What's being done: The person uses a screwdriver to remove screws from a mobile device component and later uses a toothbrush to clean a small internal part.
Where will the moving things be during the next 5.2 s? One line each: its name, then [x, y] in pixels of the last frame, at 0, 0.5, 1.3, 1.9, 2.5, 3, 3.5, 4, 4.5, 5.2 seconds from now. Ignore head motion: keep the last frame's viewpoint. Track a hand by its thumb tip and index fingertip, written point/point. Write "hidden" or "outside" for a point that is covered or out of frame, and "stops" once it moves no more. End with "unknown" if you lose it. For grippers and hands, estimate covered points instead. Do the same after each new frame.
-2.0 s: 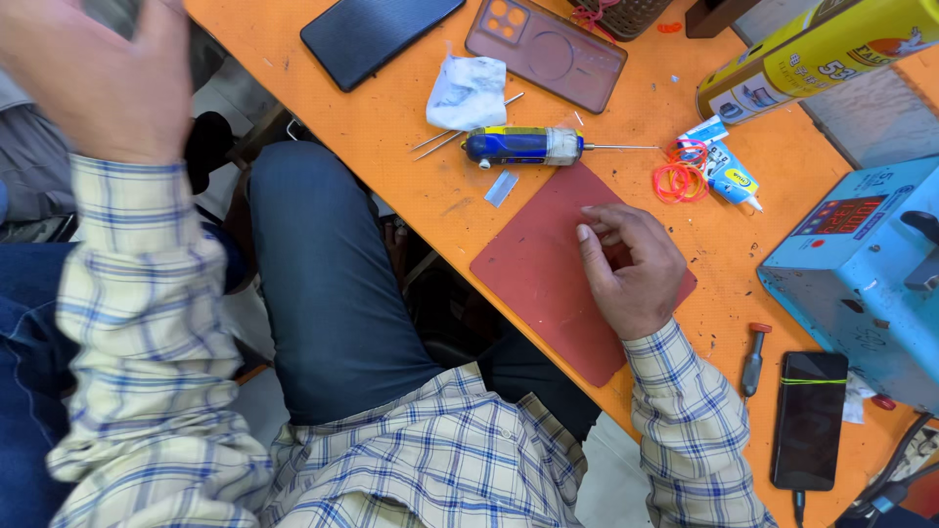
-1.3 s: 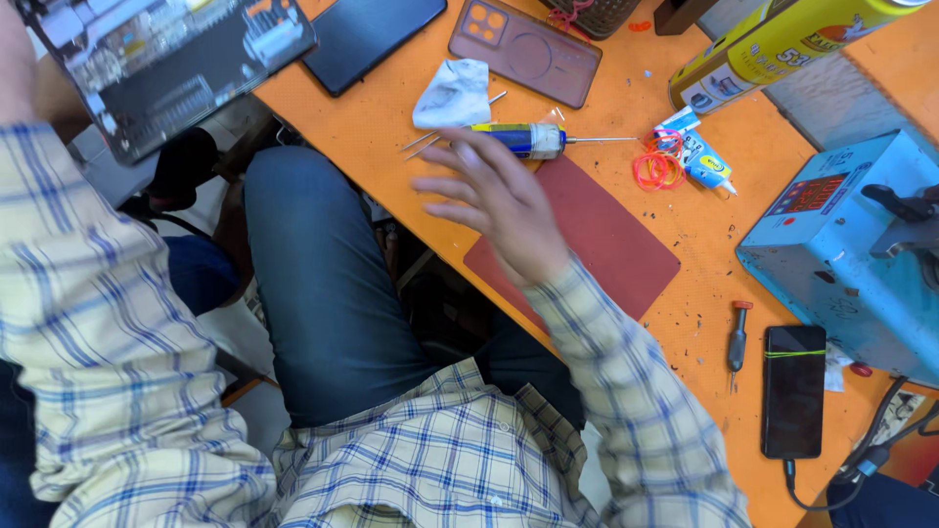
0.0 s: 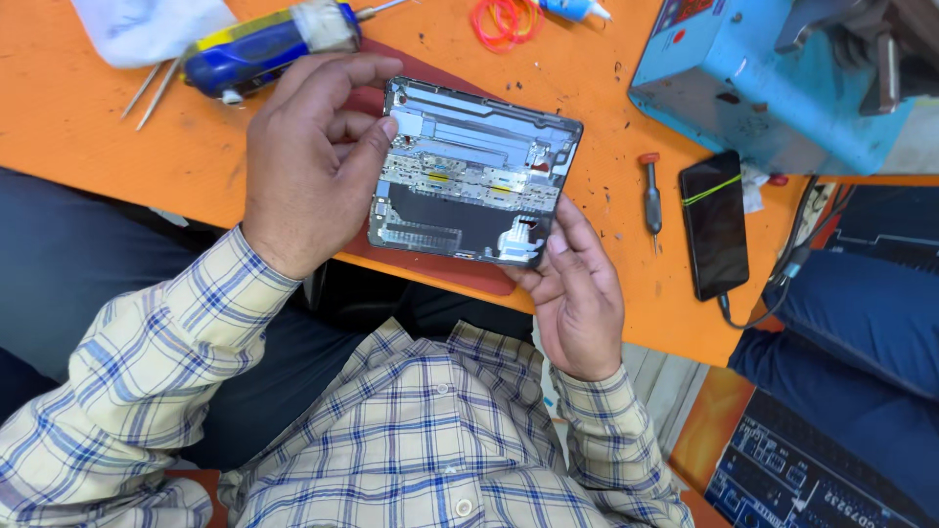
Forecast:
open foldable phone chassis: [469, 177] [458, 193] [441, 188] [441, 188] [441, 188] [441, 188] [441, 188] [447, 197] [458, 202] [460, 199]
dark grey precision screwdriver: hidden hidden hidden hidden hidden hidden [239, 169] [252, 162] [277, 173] [275, 168]
left hand: [385, 122]/[388, 65] [389, 135]/[396, 89] [48, 102]/[1, 48] outside outside outside [276, 177]/[218, 126] [299, 181]/[186, 95] [318, 199]/[238, 111] [313, 202]/[237, 118]
right hand: [563, 238]/[551, 191] [561, 236]/[556, 205] [554, 98]/[556, 92] [545, 101]/[552, 106] [540, 98]/[549, 105] [548, 114]/[554, 115] [509, 143]/[513, 119] [505, 149]/[507, 128] [517, 152]/[515, 135] [535, 147]/[537, 135]

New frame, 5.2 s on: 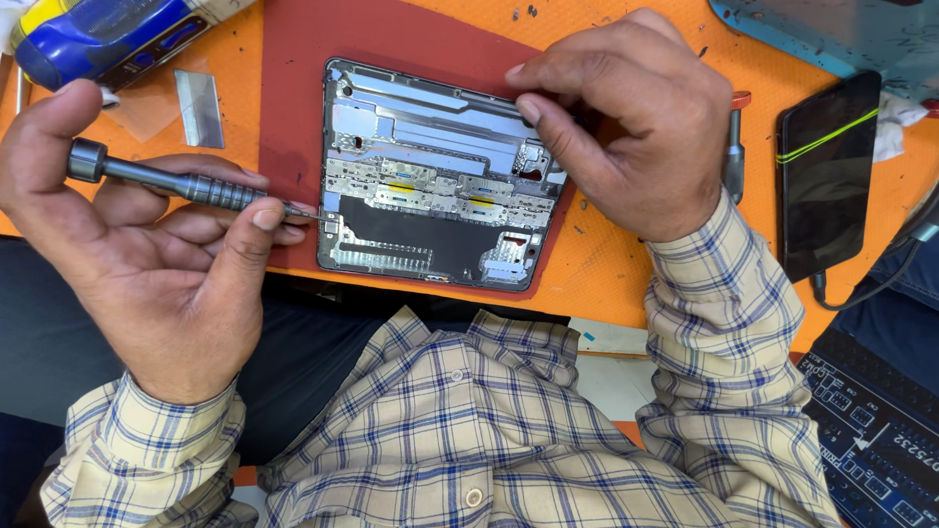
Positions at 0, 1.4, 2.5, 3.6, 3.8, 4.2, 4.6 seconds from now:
dark grey precision screwdriver: [185, 185] [222, 166] [177, 184] [219, 186] [212, 175] [297, 213] [214, 176]
left hand: [256, 208]/[94, 138] [306, 204]/[161, 104] [539, 45]/[526, 58] [513, 68]/[494, 82] [508, 69]/[493, 65] [400, 118]/[392, 94] [278, 188]/[129, 93]
right hand: [537, 99]/[538, 83] [541, 261]/[578, 178] [575, 203]/[591, 170] [591, 201]/[601, 186] [591, 205]/[603, 184] [592, 229]/[608, 208] [550, 234]/[574, 197]

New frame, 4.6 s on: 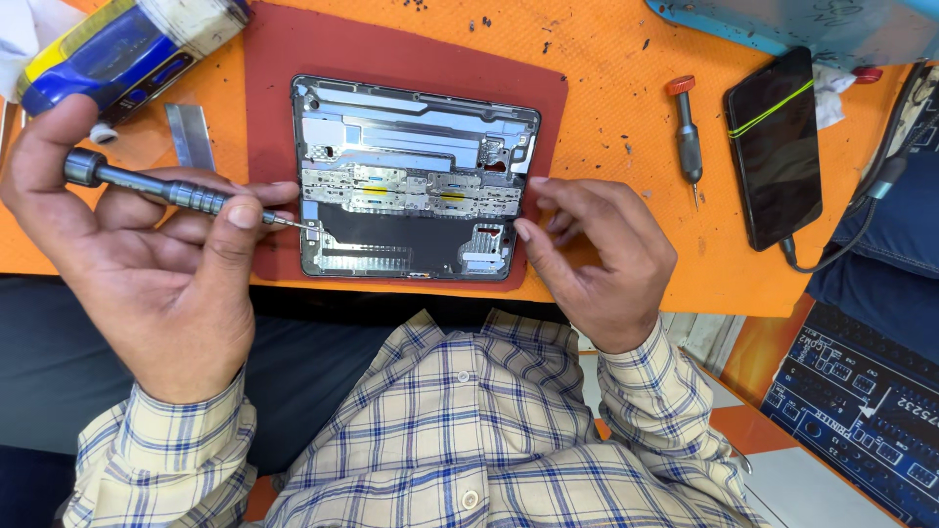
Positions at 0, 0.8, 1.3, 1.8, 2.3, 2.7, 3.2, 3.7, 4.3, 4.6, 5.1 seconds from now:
dark grey precision screwdriver: [176, 192] [286, 233] [283, 233] [255, 228] [101, 199] [103, 193] [245, 220] [363, 208] [391, 210] [406, 211] [432, 213]
left hand: [243, 199]/[80, 116] [354, 253]/[236, 160] [353, 250]/[235, 162] [329, 240]/[190, 167] [425, 107]/[414, 99] [442, 114]/[422, 107] [310, 217]/[179, 174] [399, 209]/[333, 174] [410, 207]/[374, 176] [406, 202]/[411, 155] [450, 222]/[470, 178]
right hand: [522, 224]/[541, 185] [509, 214]/[525, 177] [507, 213]/[525, 184] [527, 218]/[549, 160] [525, 209]/[544, 152] [529, 185]/[549, 135] [510, 164]/[522, 135] [472, 209]/[489, 161] [469, 211]/[487, 155] [471, 211]/[486, 155] [478, 207]/[487, 153]

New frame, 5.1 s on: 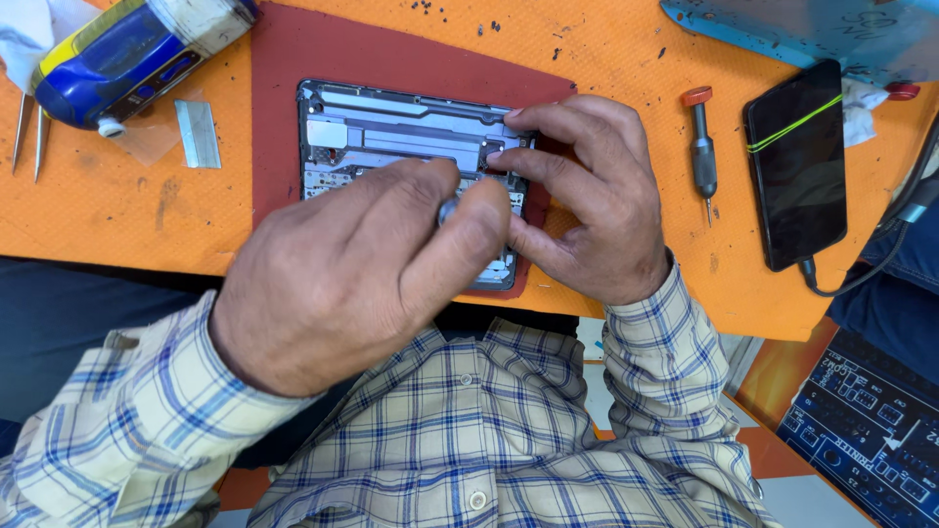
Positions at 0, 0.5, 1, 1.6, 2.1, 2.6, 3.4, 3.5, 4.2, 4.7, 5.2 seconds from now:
dark grey precision screwdriver: [448, 211] hidden hidden hidden hidden [387, 176] [319, 135] [324, 138] [448, 196] hidden hidden
left hand: [464, 221]/[485, 179] [454, 260]/[471, 223] [458, 208]/[439, 157] [457, 206]/[431, 143] [449, 245]/[465, 182] [447, 192]/[413, 132] [391, 148]/[296, 94] [395, 151]/[297, 96] [490, 214]/[457, 155] [513, 278]/[507, 239] [513, 208]/[489, 189]
right hand: [491, 211]/[502, 158] [490, 214]/[502, 160] [490, 217]/[505, 161] [485, 219]/[503, 169] [482, 215]/[501, 166] [472, 219]/[491, 170] [540, 93]/[531, 74] [541, 94]/[529, 73] [508, 215]/[522, 173] [509, 214]/[511, 171] [512, 213]/[526, 179]

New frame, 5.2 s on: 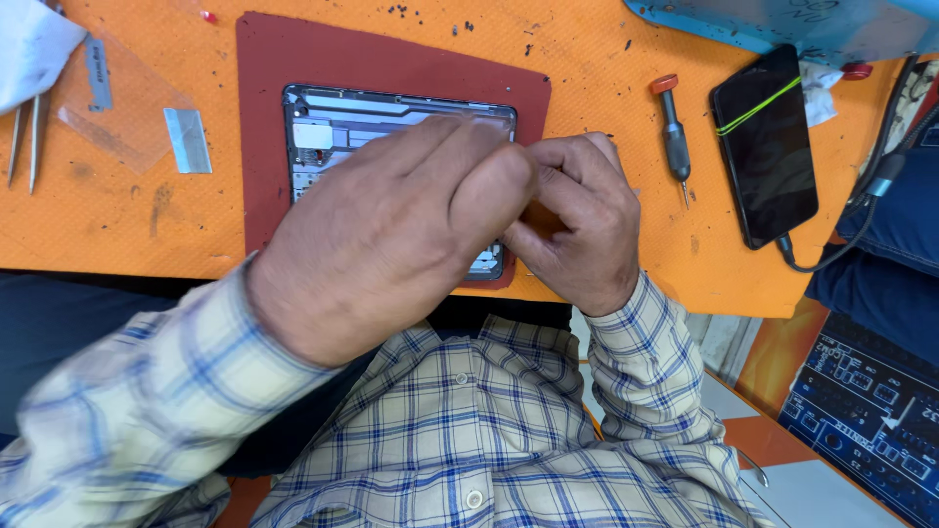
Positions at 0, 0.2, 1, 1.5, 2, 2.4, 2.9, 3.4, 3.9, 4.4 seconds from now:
dark grey precision screwdriver: hidden hidden hidden hidden [457, 189] [339, 155] [365, 216] hidden hidden hidden
left hand: [494, 197]/[468, 178] [487, 178]/[482, 151] [473, 204]/[487, 155] [473, 227]/[483, 175] [491, 194]/[481, 125] [410, 170]/[337, 123] [412, 221]/[369, 163] [426, 222]/[402, 163] [461, 260]/[456, 238] [443, 217]/[412, 194]
right hand: [497, 205]/[508, 170] [503, 205]/[511, 169] [491, 214]/[506, 178] [490, 213]/[498, 176] [479, 211]/[487, 176] [535, 121]/[539, 102] [523, 99]/[519, 78] [525, 165]/[533, 146] [477, 244]/[485, 215] [462, 246]/[493, 202]

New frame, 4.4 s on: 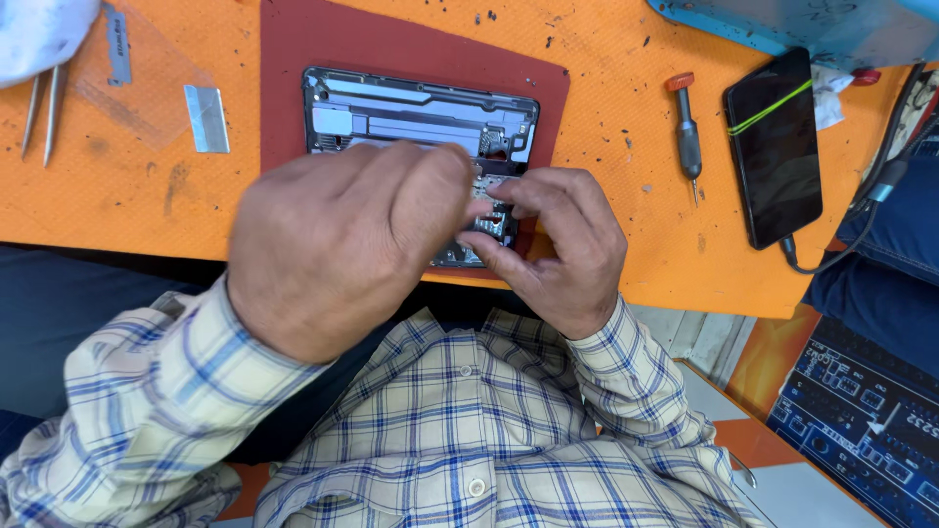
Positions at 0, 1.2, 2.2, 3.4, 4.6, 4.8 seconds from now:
left hand: [453, 206]/[422, 182] [422, 230]/[439, 180] [409, 188]/[314, 123] [486, 223]/[467, 171] [516, 221]/[489, 201] [505, 280]/[531, 232]
right hand: [470, 236]/[503, 192] [462, 231]/[493, 198] [553, 88]/[545, 63] [491, 226]/[506, 187] [504, 218]/[517, 197] [504, 221]/[518, 194]

